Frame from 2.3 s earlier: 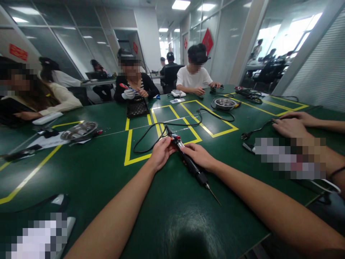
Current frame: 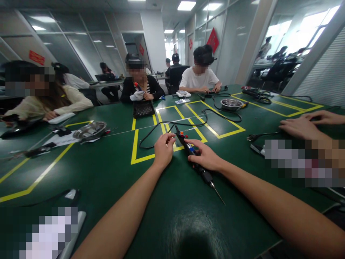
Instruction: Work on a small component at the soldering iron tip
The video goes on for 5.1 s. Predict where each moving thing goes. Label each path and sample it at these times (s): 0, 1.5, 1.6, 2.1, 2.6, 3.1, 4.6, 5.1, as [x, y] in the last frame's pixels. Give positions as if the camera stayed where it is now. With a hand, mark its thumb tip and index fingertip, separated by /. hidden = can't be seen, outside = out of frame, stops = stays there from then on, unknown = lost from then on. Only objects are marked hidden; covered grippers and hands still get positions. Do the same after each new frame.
right hand: [190, 158]/[184, 140] [190, 162]/[182, 143] [190, 162]/[182, 143] [189, 162]/[181, 143] [190, 162]/[181, 143] [190, 146]/[189, 138] [194, 143]/[195, 138] [196, 141]/[194, 138]

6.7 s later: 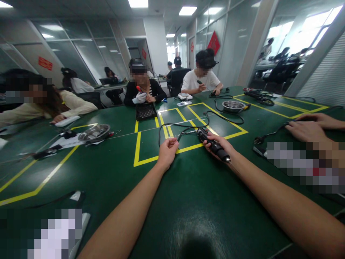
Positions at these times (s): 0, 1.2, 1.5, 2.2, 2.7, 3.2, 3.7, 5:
black corded electric screwdriver with blue label: [214, 147] [204, 167] [203, 167] [203, 166] [201, 166] [201, 165] [215, 145] [202, 166]
left hand: [179, 142]/[177, 139] [182, 142]/[181, 140] [184, 142]/[182, 140] [181, 139]/[179, 140] [182, 140]/[183, 140] [183, 140]/[184, 140] [176, 142]/[177, 145] [181, 142]/[181, 141]
right hand: [207, 138]/[208, 132] [193, 159]/[186, 144] [193, 159]/[186, 144] [193, 159]/[185, 144] [192, 160]/[184, 145] [191, 158]/[186, 142] [208, 136]/[208, 130] [193, 161]/[185, 146]

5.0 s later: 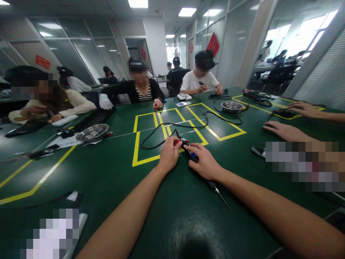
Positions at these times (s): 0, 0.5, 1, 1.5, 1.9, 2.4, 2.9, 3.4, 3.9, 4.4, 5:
black corded electric screwdriver with blue label: [201, 168] [201, 168] [201, 169] [199, 170] [199, 167] [214, 145] [208, 151] [199, 163] [201, 169] stops
left hand: [180, 143]/[180, 142] [180, 144]/[179, 142] [180, 142]/[178, 141] [180, 142]/[182, 142] [181, 141]/[182, 142] [179, 143]/[179, 145] [164, 142]/[166, 145] [176, 138]/[176, 135] [178, 141]/[180, 139] [179, 142]/[179, 140] [181, 141]/[179, 142]
right hand: [192, 162]/[184, 147] [192, 161]/[185, 146] [192, 162]/[184, 146] [190, 162]/[182, 147] [191, 162]/[183, 147] [209, 137]/[208, 132] [200, 143]/[200, 134] [190, 161]/[186, 145] [191, 164]/[182, 149] [192, 163]/[183, 148] [192, 162]/[184, 146]

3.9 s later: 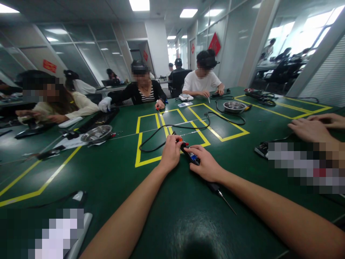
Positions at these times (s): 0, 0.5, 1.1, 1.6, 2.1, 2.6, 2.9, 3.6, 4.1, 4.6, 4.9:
black corded electric screwdriver with blue label: [203, 169] [203, 169] [204, 168] [203, 166] [214, 146] [205, 157] [202, 162] [202, 169] stops
left hand: [180, 141]/[182, 139] [181, 141]/[181, 140] [183, 141]/[181, 142] [182, 139]/[182, 139] [175, 142]/[174, 140] [166, 144]/[165, 141] [174, 138]/[174, 135] [182, 141]/[183, 139] [184, 142]/[182, 140] [183, 140]/[182, 141] [183, 140]/[180, 140]
right hand: [193, 164]/[184, 149] [194, 163]/[185, 148] [194, 162]/[186, 146] [193, 160]/[187, 144] [208, 139]/[210, 133] [197, 151]/[196, 137] [194, 158]/[191, 142] [193, 164]/[185, 148] [194, 162]/[187, 146] stops

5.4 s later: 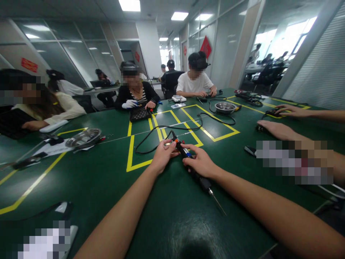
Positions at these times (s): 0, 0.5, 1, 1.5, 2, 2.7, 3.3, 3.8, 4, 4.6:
black corded electric screwdriver with blue label: [194, 167] [207, 147] [195, 160] [193, 170] [194, 168] [195, 168] [195, 168] [193, 165] [204, 149] [201, 154]
left hand: [175, 142]/[172, 141] [168, 144]/[166, 142] [159, 144]/[159, 141] [177, 142]/[177, 136] [176, 143]/[174, 142] [175, 143]/[174, 143] [175, 142]/[178, 143] [176, 143]/[177, 142] [173, 146]/[172, 142] [160, 146]/[160, 144]
right hand: [185, 160]/[181, 144] [200, 139]/[202, 133] [187, 156]/[185, 141] [185, 165]/[176, 150] [187, 163]/[178, 148] [187, 162]/[179, 147] [186, 163]/[178, 147] [185, 158]/[182, 143] [196, 141]/[196, 134] [192, 147]/[192, 137]

